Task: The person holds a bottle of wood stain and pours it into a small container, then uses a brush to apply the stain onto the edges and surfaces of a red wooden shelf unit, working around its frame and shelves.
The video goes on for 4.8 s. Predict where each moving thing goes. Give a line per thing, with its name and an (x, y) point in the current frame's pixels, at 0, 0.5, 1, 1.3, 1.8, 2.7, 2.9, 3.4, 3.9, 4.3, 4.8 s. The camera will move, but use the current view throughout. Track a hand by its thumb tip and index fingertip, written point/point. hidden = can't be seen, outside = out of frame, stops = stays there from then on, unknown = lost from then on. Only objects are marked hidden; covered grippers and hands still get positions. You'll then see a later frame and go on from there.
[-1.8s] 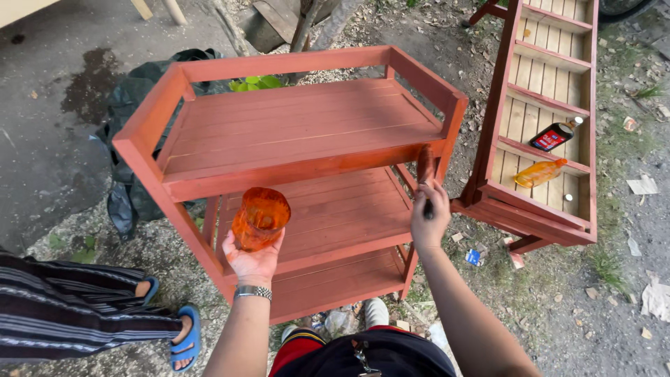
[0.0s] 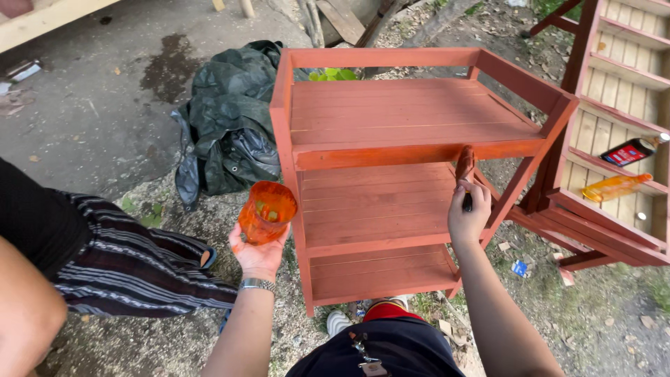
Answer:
small orange-stained plastic container: (267, 213) (242, 232) (241, 232) (240, 227) (236, 229) (247, 222) (252, 219) (266, 227) (276, 251) (273, 247) (273, 243)
paintbrush with yellow and black handle: (466, 177) (286, 187) (303, 202) (288, 164) (299, 208) (290, 191) (281, 134) (267, 160) (272, 184) (265, 114) (275, 141)
left hand: (235, 223)/(253, 205) (211, 246)/(228, 223) (210, 249)/(225, 227) (208, 244)/(223, 223) (204, 248)/(219, 226) (215, 239)/(231, 217) (221, 238)/(233, 216) (240, 249)/(248, 224) (252, 276)/(251, 248) (253, 274)/(252, 246) (255, 268)/(255, 239)
right hand: (455, 187)/(455, 184) (288, 206)/(287, 199) (316, 236)/(311, 231) (294, 201)/(292, 187) (317, 235)/(317, 233) (314, 213)/(310, 205) (302, 168)/(297, 160) (291, 181)/(289, 177) (287, 200)/(284, 196) (284, 142)/(280, 136) (296, 174)/(291, 168)

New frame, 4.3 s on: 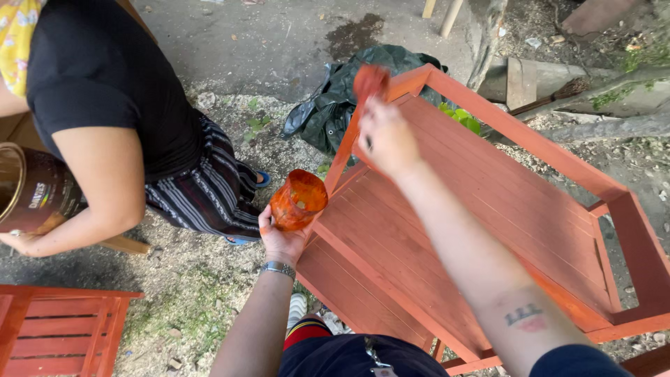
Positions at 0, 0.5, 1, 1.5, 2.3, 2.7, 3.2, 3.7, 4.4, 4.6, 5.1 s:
small orange-stained plastic container: (297, 201) (300, 199) (307, 195) (303, 195) (311, 189) (314, 186) (319, 185) (316, 186) (317, 185) (315, 185) (311, 186)
paintbrush with yellow and black handle: (370, 99) (362, 127) (388, 127) (386, 139) (389, 132) (390, 135) (391, 133) (408, 124) (391, 123) (406, 92) (403, 114)
left hand: (268, 204)/(286, 189) (273, 202)/(292, 186) (278, 198)/(297, 183) (275, 198)/(293, 184) (281, 190)/(300, 178) (285, 187)/(303, 175) (289, 184)/(308, 172) (287, 187)/(305, 174) stops
right hand: (366, 131)/(367, 124) (357, 164)/(358, 156) (408, 135)/(396, 131) (413, 142)/(393, 140) (423, 134)/(399, 131) (426, 131)/(401, 134) (429, 124)/(405, 125) (434, 127)/(412, 126) (416, 115)/(407, 120) (441, 92)/(426, 93) (431, 110)/(422, 111)

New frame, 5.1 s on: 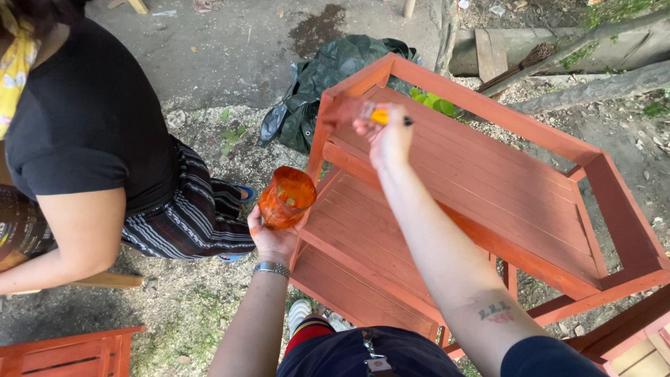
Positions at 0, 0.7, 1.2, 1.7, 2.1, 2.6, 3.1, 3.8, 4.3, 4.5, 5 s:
small orange-stained plastic container: (286, 198) (292, 197) (290, 198) (288, 199) (289, 200) (288, 199) (289, 201) (293, 199) (300, 203) (294, 205) (307, 209)
paintbrush with yellow and black handle: (365, 112) (387, 111) (382, 100) (327, 153) (340, 147) (355, 131) (348, 138) (357, 129) (347, 146) (378, 162) (332, 233)
left hand: (256, 205)/(274, 188) (261, 202)/(279, 186) (260, 205)/(277, 188) (258, 206)/(277, 190) (259, 206)/(277, 191) (258, 206)/(276, 191) (259, 207)/(277, 190) (263, 206)/(280, 190) (268, 206)/(283, 184) (259, 206)/(274, 174) (274, 206)/(290, 168)
right hand: (393, 105)/(384, 106) (411, 105)/(398, 106) (388, 104)/(385, 106) (332, 162)/(332, 160) (342, 152)/(340, 151) (351, 143)/(348, 142) (352, 138)/(349, 136) (360, 132)/(352, 134) (354, 146)/(347, 147) (400, 160)/(387, 159) (340, 258)/(330, 249)

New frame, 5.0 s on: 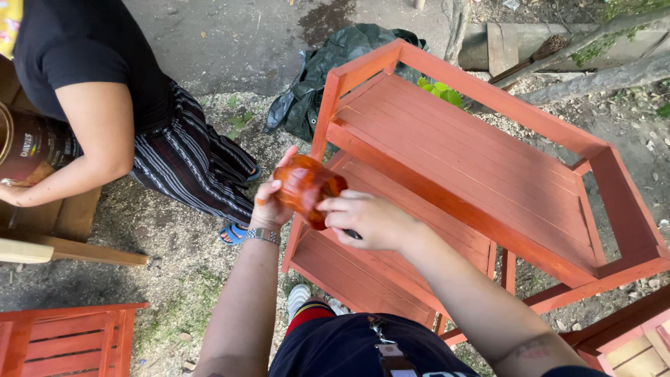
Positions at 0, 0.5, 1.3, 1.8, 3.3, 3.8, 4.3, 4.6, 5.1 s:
small orange-stained plastic container: (308, 188) (301, 196) (298, 183) (294, 172) (277, 163) (271, 173) (274, 177) (277, 177) (288, 173)
paintbrush with yellow and black handle: (331, 210) (319, 209) (343, 178) (371, 166) (322, 104) (322, 98) (321, 105) (326, 102) (328, 99)
left hand: (275, 182)/(293, 147) (273, 190)/(292, 159) (266, 180)/(288, 161) (261, 168)/(287, 154) (242, 168)/(261, 152) (240, 179)/(258, 164) (242, 185)/(260, 172) (245, 183)/(264, 169) (257, 177)/(275, 164)
right hand: (338, 235)/(329, 226) (330, 218)/(326, 215) (377, 163)/(361, 173) (422, 159)/(393, 166) (325, 104)/(323, 105) (328, 95)/(325, 99) (329, 101)/(323, 104) (330, 93)/(324, 99) (339, 96)/(334, 101)

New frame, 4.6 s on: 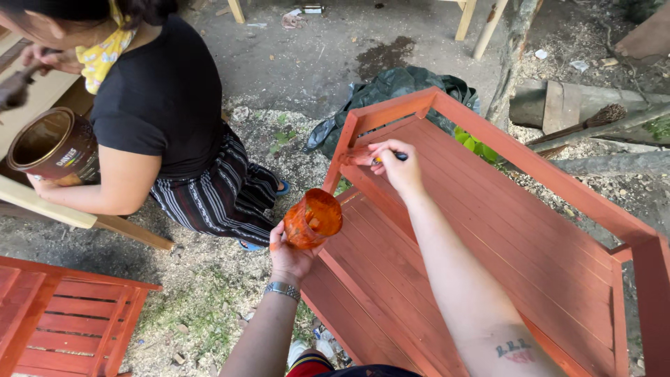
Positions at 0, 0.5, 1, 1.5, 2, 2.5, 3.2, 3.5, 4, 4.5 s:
small orange-stained plastic container: (311, 219) (322, 217) (314, 220) (290, 222) (284, 222) (283, 224) (298, 218) (300, 215) (304, 210) (330, 209)
paintbrush with yellow and black handle: (373, 157) (375, 155) (372, 162) (347, 187) (340, 206) (349, 183) (351, 191) (352, 182) (359, 182) (394, 162)
left hand: (280, 220)/(300, 208) (292, 217)/(312, 205) (283, 220)/(303, 207) (261, 227)/(281, 211) (253, 230)/(272, 213) (253, 231)/(273, 215) (267, 224)/(287, 208) (268, 221)/(288, 206) (273, 215)/(293, 200) (299, 205)/(322, 196)
right hand: (378, 149)/(371, 154) (387, 154)/(381, 157) (378, 152)/(377, 161) (337, 221)/(339, 211) (333, 228)/(335, 221) (339, 214)/(341, 208) (344, 221)/(346, 214) (349, 213)/(350, 208) (355, 212)/(355, 203) (400, 164)/(397, 163)

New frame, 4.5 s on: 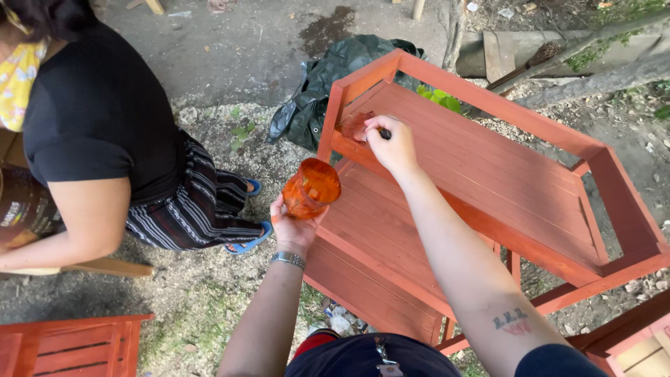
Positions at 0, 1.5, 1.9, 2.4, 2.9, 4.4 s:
small orange-stained plastic container: (310, 190) (333, 198) (328, 200) (324, 196) (328, 197) (322, 196)
paintbrush with yellow and black handle: (364, 128) (453, 161) (423, 160) (399, 143) (384, 138) (379, 141)
left hand: (278, 193)/(298, 178) (302, 197)/(322, 187) (299, 199)/(318, 189) (294, 196)/(313, 185) (297, 196)/(317, 186) (291, 197)/(310, 184)
right hand: (371, 128)/(368, 128) (457, 143)/(456, 153) (424, 139)/(421, 147) (397, 118)/(406, 140) (376, 125)/(389, 146) (374, 115)/(382, 138)

